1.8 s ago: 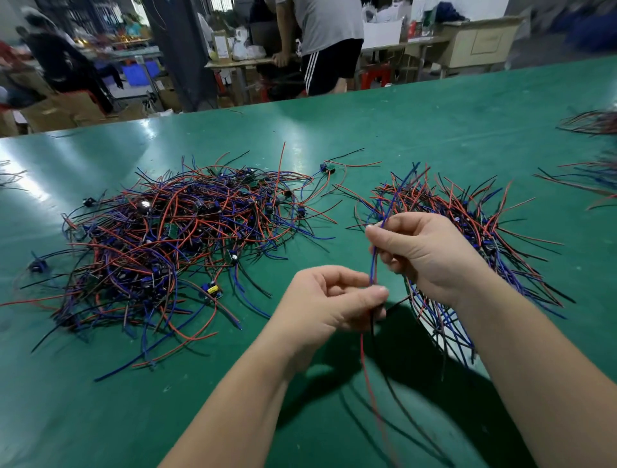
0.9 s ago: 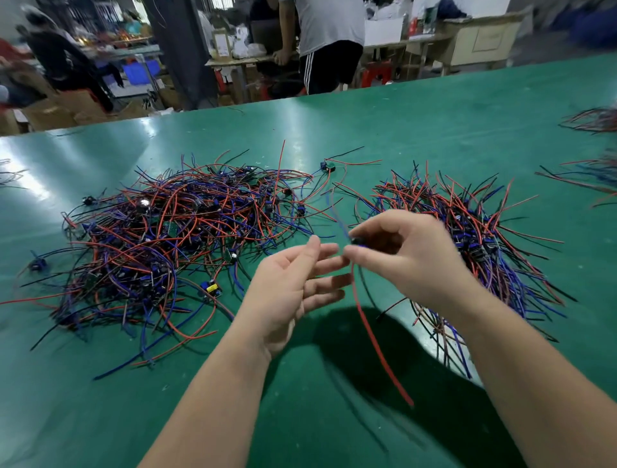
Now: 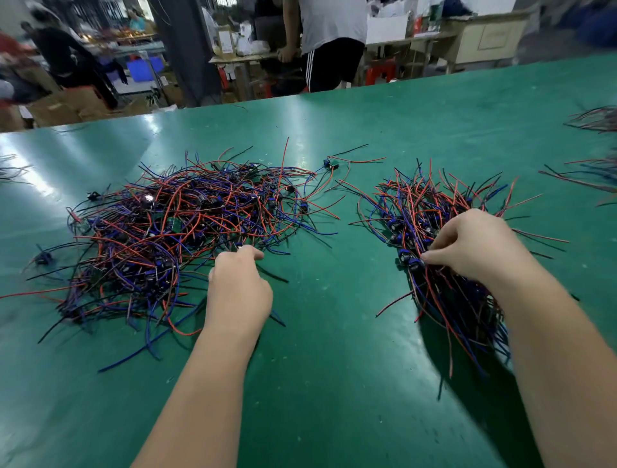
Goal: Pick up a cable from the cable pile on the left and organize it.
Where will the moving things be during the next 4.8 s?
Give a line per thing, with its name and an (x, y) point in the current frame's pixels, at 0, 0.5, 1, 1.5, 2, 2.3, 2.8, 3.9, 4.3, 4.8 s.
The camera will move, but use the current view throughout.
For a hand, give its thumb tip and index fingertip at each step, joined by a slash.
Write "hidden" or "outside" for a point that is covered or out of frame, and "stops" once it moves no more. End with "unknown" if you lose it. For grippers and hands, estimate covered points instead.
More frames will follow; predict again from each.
red, blue and black cable with small circuit board: (241, 257) (288, 210) (360, 216) (349, 223) (348, 219) (350, 219) (359, 223) (336, 240) (319, 228) (361, 257)
left hand: (250, 275)/(255, 246) (301, 232)/(276, 196) (376, 306)/(380, 288) (346, 228)/(353, 234) (350, 248)/(354, 228) (347, 248)/(357, 229) (357, 251)/(361, 221) (339, 240)/(341, 240) (314, 225)/(325, 231) (368, 263)/(365, 267)
right hand: (416, 252)/(430, 257) (384, 212)/(380, 228) (372, 218)/(372, 212) (360, 239)/(348, 217) (357, 236)/(348, 216) (361, 234)/(349, 210) (369, 212)/(356, 211) (370, 219)/(379, 187) (356, 225)/(353, 244) (368, 221)/(361, 228)

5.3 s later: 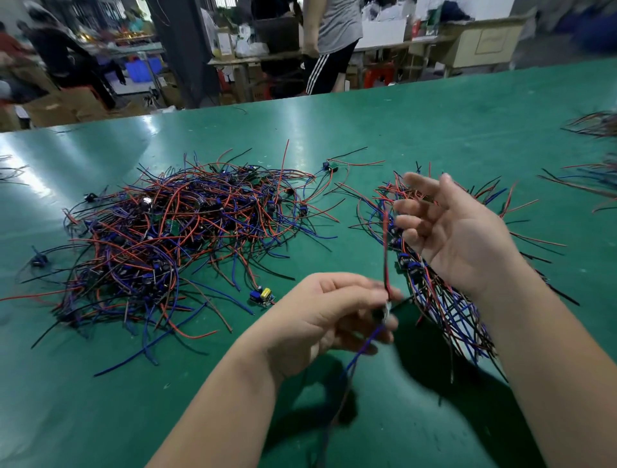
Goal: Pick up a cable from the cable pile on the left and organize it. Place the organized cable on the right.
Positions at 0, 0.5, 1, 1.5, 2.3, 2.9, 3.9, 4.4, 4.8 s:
red, blue and black cable with small circuit board: (383, 312) (357, 251) (376, 258) (384, 263) (374, 306) (348, 266) hidden hidden hidden
cable with yellow and blue circuit board: (261, 296) (261, 296) (261, 296) (261, 296) (261, 296) (261, 296) (270, 283) (336, 259) (344, 250)
left hand: (387, 296)/(408, 293) (378, 269)/(350, 257) (333, 267)/(366, 240) (387, 271)/(380, 268) (393, 300)/(383, 299) (341, 252)/(356, 280) (283, 277)/(267, 249) (351, 273)/(335, 207) (360, 258)/(354, 253)
right hand: (438, 176)/(405, 181) (366, 236)/(352, 230) (376, 236)/(373, 240) (382, 239)/(381, 243) (444, 178)/(449, 184) (342, 260)/(339, 259) (317, 212)/(312, 210) (336, 242)/(330, 244) (354, 242)/(357, 240)

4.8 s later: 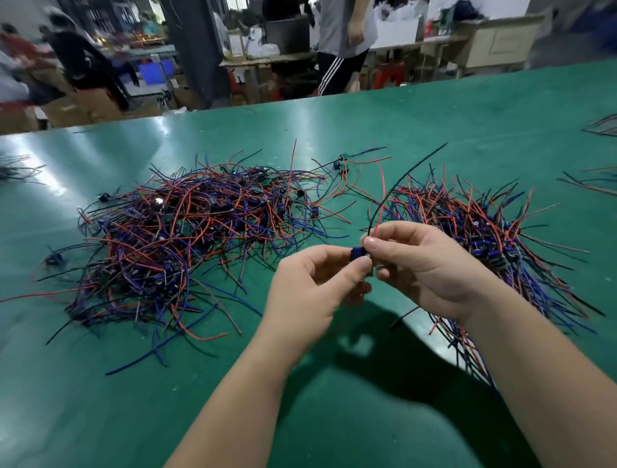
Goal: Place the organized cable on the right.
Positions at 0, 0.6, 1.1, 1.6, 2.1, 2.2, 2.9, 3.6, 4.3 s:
cable with yellow and blue circuit board: (361, 256) (385, 199) hidden hidden hidden hidden hidden hidden hidden
red, blue and black cable with green circuit board: hidden hidden (228, 280) (322, 257) (320, 222) (312, 213) (295, 262) (380, 219) (381, 174)
left hand: (375, 263)/(368, 257) (331, 268)/(337, 267) (261, 289)/(250, 279) (332, 255)/(328, 261) (312, 224)/(332, 243) (302, 217)/(325, 228) (292, 216)/(315, 210) (317, 233)/(323, 242) (295, 236)/(304, 230)
right hand: (369, 247)/(371, 244) (388, 189)/(396, 192) (365, 152)/(379, 151) (328, 245)/(320, 255) (390, 217)/(377, 207) (385, 227)/(371, 217) (347, 250)/(344, 254) (360, 231)/(355, 227) (348, 181)/(354, 189)

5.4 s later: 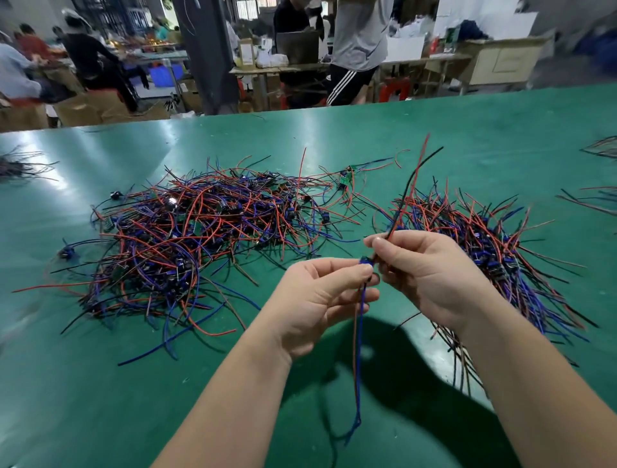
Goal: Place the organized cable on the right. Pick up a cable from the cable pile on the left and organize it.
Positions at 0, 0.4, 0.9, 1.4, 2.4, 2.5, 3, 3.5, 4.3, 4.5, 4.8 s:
red, blue and black cable with green circuit board: (367, 264) (391, 307) (295, 229) (284, 227) (380, 323) (373, 344) (350, 279) (467, 266) hidden hidden hidden
red, blue and black cable with small circuit board: hidden hidden hidden hidden hidden hidden hidden hidden (213, 267) (227, 278) (261, 246)
left hand: (373, 274)/(373, 273) (404, 327)/(406, 312) (314, 231)/(311, 217) (249, 212)/(282, 220) (390, 334)/(400, 315) (382, 349)/(394, 335) (330, 242)/(353, 264) (300, 280)/(281, 254) (238, 282)/(233, 259) (276, 282)/(263, 282) (273, 246)/(267, 242)
right hand: (376, 245)/(366, 247) (432, 201)/(424, 208) (359, 285)/(343, 277) (356, 272)/(349, 285) (423, 214)/(423, 217) (452, 202)/(446, 209) (339, 286)/(341, 272) (466, 262)/(471, 257) (381, 263)/(375, 265) (377, 264)/(370, 267) (370, 265)/(366, 271)

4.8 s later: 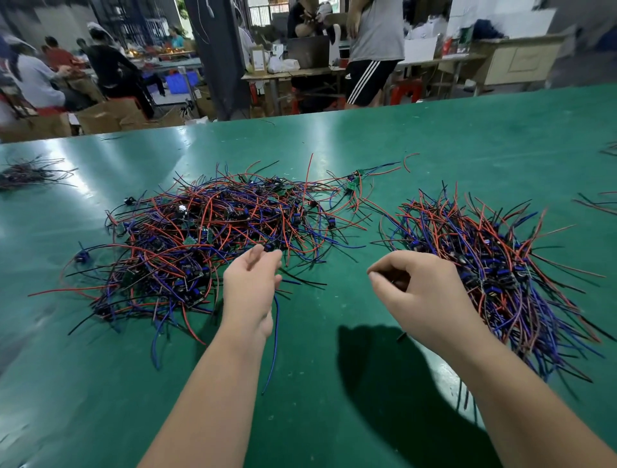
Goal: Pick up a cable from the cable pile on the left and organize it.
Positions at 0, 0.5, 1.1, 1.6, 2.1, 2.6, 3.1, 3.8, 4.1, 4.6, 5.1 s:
red, blue and black cable with small circuit board: (265, 253) (238, 260) (375, 230) (319, 238) (352, 287) (371, 282) (385, 336) (377, 361) (371, 331) (312, 246) (374, 261)
left hand: (277, 253)/(270, 249) (227, 247)/(254, 248) (363, 317)/(385, 290) (316, 241)/(337, 226) (377, 300)/(354, 289) (374, 286)/(377, 288) (397, 348)/(384, 346) (390, 374)/(406, 364) (386, 348)/(392, 328) (330, 243)/(304, 245) (363, 279)/(375, 261)
right hand: (372, 274)/(367, 280) (367, 275)/(362, 280) (390, 247)/(381, 230) (361, 267)/(339, 256) (351, 276)/(349, 271) (369, 268)/(365, 269) (401, 240)/(402, 232) (410, 236)/(404, 226) (409, 234)/(418, 203) (378, 249)/(321, 259) (390, 237)/(364, 241)

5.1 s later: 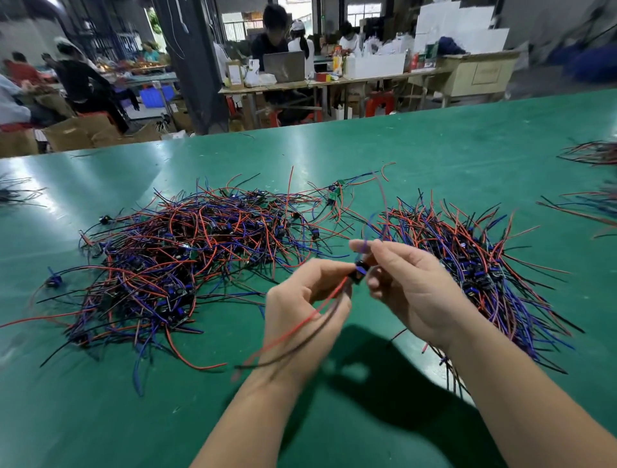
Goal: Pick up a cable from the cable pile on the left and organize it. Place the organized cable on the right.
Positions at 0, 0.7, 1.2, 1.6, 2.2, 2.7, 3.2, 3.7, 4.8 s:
red, blue and black cable with small circuit board: (360, 271) (385, 354) (377, 356) (340, 293) (493, 294) hidden hidden hidden hidden
red, blue and black cable with small circuit board: hidden hidden hidden hidden hidden (258, 295) (304, 277) (323, 283) (354, 289)
left hand: (350, 289)/(360, 271) (394, 363)/(385, 346) (387, 359)/(394, 346) (331, 268)/(350, 291) (304, 281)/(308, 288) (274, 300)/(271, 288) (319, 272)/(324, 271) (313, 267)/(314, 258) (350, 291)/(360, 315)
right hand: (373, 247)/(348, 252) (387, 252)/(386, 252) (416, 227)/(394, 229) (333, 304)/(325, 285) (484, 293)/(497, 290) (422, 233)/(423, 235) (324, 310)/(315, 278) (371, 241)/(356, 250) (352, 265)/(342, 280)

